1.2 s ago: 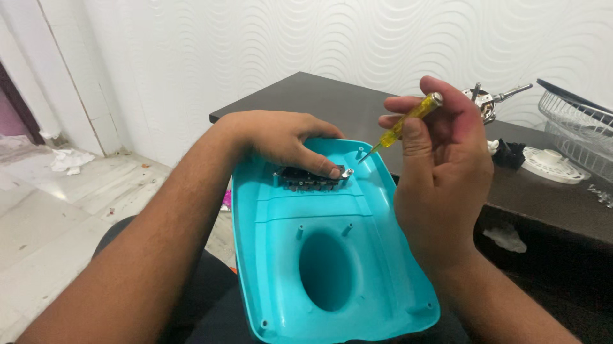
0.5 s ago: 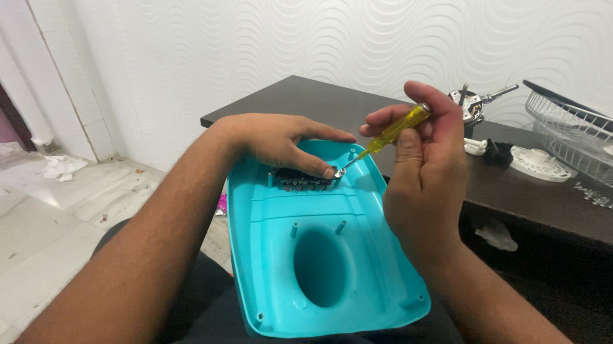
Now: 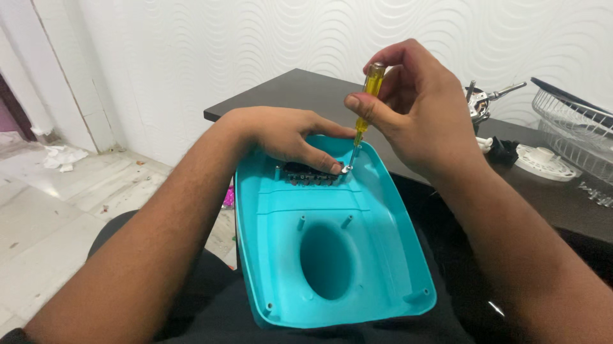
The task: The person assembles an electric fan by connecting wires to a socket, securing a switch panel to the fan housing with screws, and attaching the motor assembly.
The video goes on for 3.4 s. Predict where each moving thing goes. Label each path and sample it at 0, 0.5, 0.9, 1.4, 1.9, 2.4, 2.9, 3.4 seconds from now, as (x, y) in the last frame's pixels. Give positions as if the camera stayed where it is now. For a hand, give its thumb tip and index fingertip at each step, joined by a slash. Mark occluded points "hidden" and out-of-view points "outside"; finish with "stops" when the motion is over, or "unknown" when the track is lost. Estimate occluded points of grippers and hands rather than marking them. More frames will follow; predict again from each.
yellow screwdriver: (367, 108) (373, 119) (379, 118) (375, 125) (393, 130) (392, 132) (392, 129) (403, 134)
teal plastic fan housing: (328, 232) (329, 232) (334, 233) (344, 239) (340, 237) stops
black switch panel: (310, 174) (312, 174) (321, 174) (332, 179) stops
left hand: (340, 177)/(351, 131) (345, 177)/(353, 132) (333, 172)/(357, 133) (325, 179)/(362, 134) (328, 173)/(357, 144) stops
right hand: (356, 101)/(368, 69) (366, 101)/(374, 75) (366, 101)/(386, 80) (358, 109)/(371, 80) (387, 113)/(401, 85) (394, 114)/(401, 93) (393, 117)/(388, 84) (411, 115)/(401, 94)

